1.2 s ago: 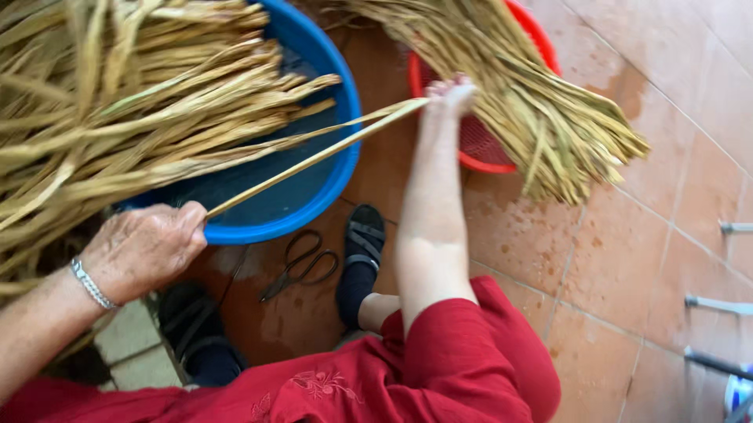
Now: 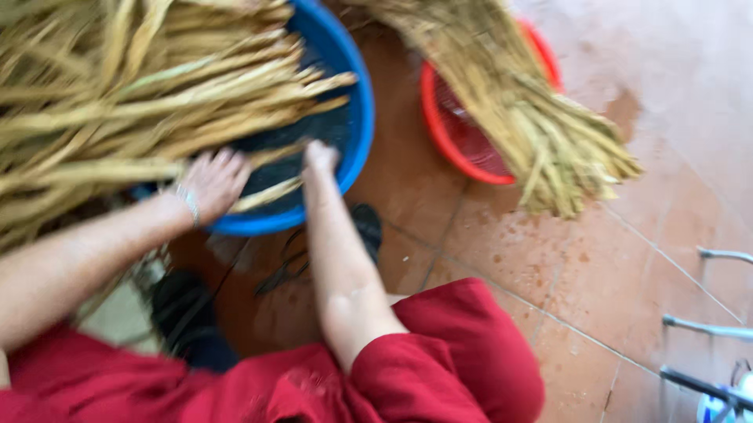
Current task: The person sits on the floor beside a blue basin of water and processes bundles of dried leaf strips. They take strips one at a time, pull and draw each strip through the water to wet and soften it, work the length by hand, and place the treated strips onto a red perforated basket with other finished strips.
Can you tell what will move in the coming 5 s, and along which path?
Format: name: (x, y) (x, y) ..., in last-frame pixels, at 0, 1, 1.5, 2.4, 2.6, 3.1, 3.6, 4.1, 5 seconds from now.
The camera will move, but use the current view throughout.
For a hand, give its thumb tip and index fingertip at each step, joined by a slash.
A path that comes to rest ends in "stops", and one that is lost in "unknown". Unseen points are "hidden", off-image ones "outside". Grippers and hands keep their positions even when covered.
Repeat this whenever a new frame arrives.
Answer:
small bunch of dried leaf strips: (273, 182) (246, 144) (247, 168) (313, 150) (317, 157) (303, 177) (271, 174) (275, 184) (255, 159)
left hand: (234, 188)/(249, 163) (265, 113)/(254, 117) (274, 131)/(260, 134) (239, 200)/(228, 200) (228, 218)/(215, 216) (152, 257)/(147, 256) (208, 213)/(208, 192) (241, 196)/(237, 197) (303, 105)/(302, 109)
right hand: (301, 124)/(312, 122) (273, 91)/(258, 88) (309, 74)/(304, 73) (429, 73)/(421, 67) (448, 77)/(440, 67) (493, 87)/(489, 78) (374, 86)/(367, 89) (295, 125)/(300, 128) (323, 90)/(297, 89)

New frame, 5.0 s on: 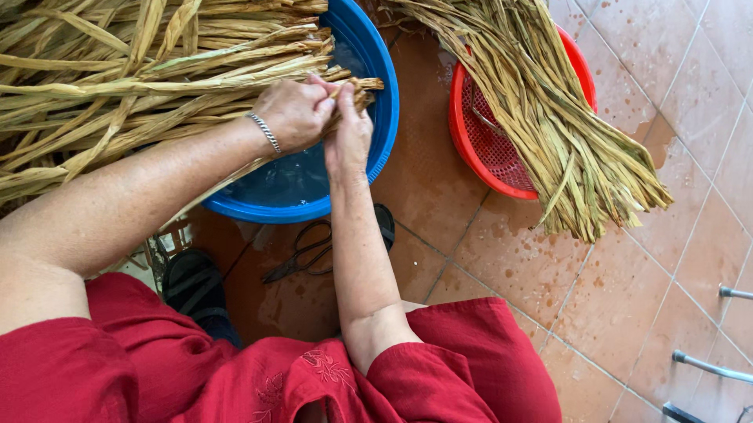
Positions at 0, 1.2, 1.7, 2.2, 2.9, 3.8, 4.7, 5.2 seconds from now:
small bunch of dried leaf strips: (277, 147) (347, 138) (357, 149) (380, 119) (368, 140) (357, 101) (364, 118) (364, 116)
left hand: (329, 98)/(328, 101) (266, 184)/(256, 185) (213, 212)/(207, 209) (293, 185)/(291, 137) (323, 172)/(317, 169) (253, 189)/(253, 183) (268, 78)/(266, 70) (347, 99)/(341, 94)
right hand: (351, 85)/(326, 81) (499, 85)/(493, 81) (571, 93)/(564, 93) unknown

